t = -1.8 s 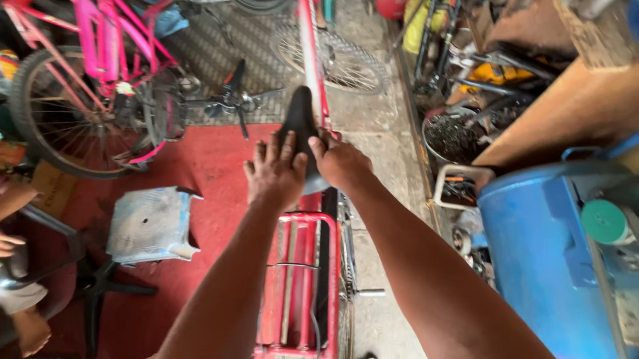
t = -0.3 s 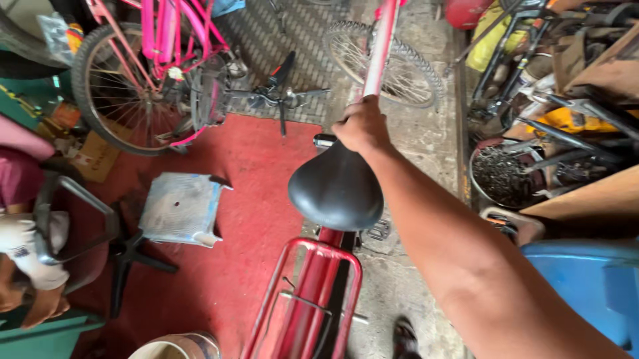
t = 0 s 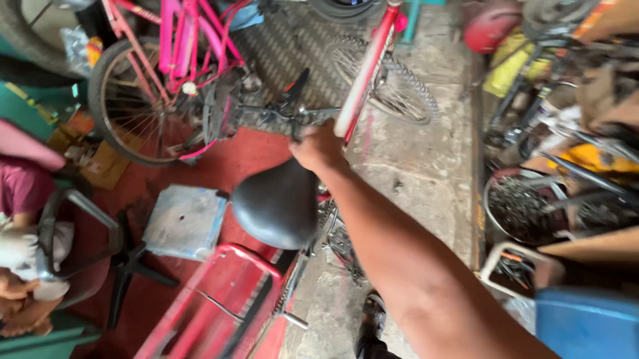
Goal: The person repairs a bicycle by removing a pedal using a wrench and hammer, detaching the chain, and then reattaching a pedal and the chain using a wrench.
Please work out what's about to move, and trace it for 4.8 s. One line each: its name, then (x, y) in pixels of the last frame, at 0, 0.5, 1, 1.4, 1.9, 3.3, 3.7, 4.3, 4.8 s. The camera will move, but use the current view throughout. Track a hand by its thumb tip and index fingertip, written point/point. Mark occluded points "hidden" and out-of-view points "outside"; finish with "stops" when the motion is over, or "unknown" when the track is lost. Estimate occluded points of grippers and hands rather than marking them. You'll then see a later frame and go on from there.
red bicycle: (315, 194) (321, 190) (315, 142) stops
grey pedal with orange reflector: (340, 246) (340, 246) (340, 246) (340, 246) (366, 222) (392, 147) (392, 140) stops
silver wrench: hidden hidden (388, 204) (388, 204) (365, 205) (396, 135) (394, 130) (393, 111) (390, 110)
left hand: (275, 258)/(247, 232) (333, 254)/(298, 235) (366, 250)/(350, 245) (387, 225)/(372, 223) (371, 202)/(347, 208) (379, 156)/(373, 140) (381, 135)/(376, 125) (378, 122)/(382, 119) (378, 122)/(379, 119)
right hand: (294, 136)/(306, 132) (288, 139)/(292, 131) (380, 129)/(371, 112) (390, 211)/(388, 207) (364, 211)/(361, 205) (398, 129)/(389, 125) (390, 120)/(380, 117) (368, 169)/(368, 171) (353, 187)/(356, 185)

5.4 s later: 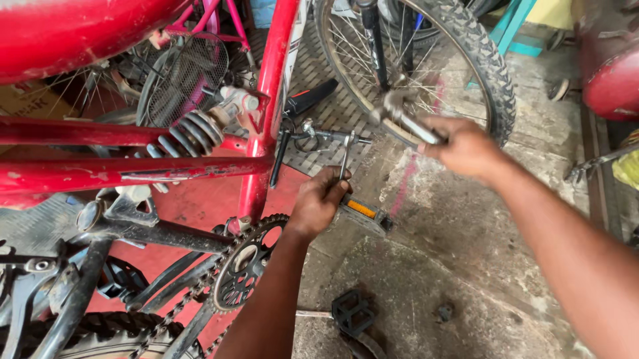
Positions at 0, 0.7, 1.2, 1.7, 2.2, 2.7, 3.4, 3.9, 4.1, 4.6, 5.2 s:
grey pedal with orange reflector: (365, 215) (366, 218) (361, 217) (357, 221) (355, 224) (353, 218) (342, 205) (347, 206) (344, 210) (339, 198) (349, 197)
silver wrench: (345, 160) (342, 165) (332, 170) (326, 181) (310, 196) (308, 209) (305, 194) (288, 202) (286, 197) (305, 218) (337, 165)
steel claw hammer: (417, 128) (428, 100) (382, 134) (394, 101) (365, 128) (370, 166) (355, 296) stops
left hand: (344, 184)/(347, 177) (348, 189)/(346, 181) (344, 195)/(340, 189) (349, 199)/(334, 201) (348, 204)/(334, 204) (339, 211)/(331, 199) (301, 206)/(303, 184) (285, 191)/(303, 193) (264, 176)/(300, 193) (300, 195)/(308, 191) (294, 215)/(308, 184)
right hand: (419, 149)/(416, 123) (420, 123)/(413, 87) (412, 141)/(408, 104) (391, 145)/(379, 107) (374, 161)/(352, 126) (381, 183)/(376, 159) (399, 219)/(406, 221) (297, 176)/(287, 207) (290, 177)/(287, 191) (298, 235)/(307, 217) (355, 149)/(345, 144)

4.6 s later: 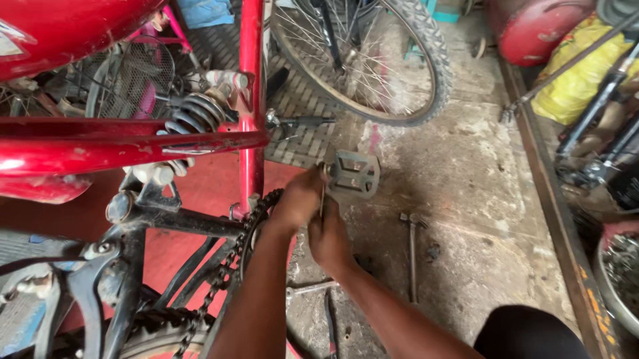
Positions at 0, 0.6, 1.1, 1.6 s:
grey pedal with orange reflector: (352, 175) (364, 170) (368, 176) (359, 170)
silver wrench: (323, 200) (342, 146) hidden hidden
left hand: (320, 175)/(322, 173) (318, 195)/(324, 164) (322, 190)/(333, 179) (298, 156)/(314, 163)
right hand: (319, 217)/(323, 199) (358, 128)/(346, 126) (314, 185)/(319, 184) (316, 213)/(330, 201)

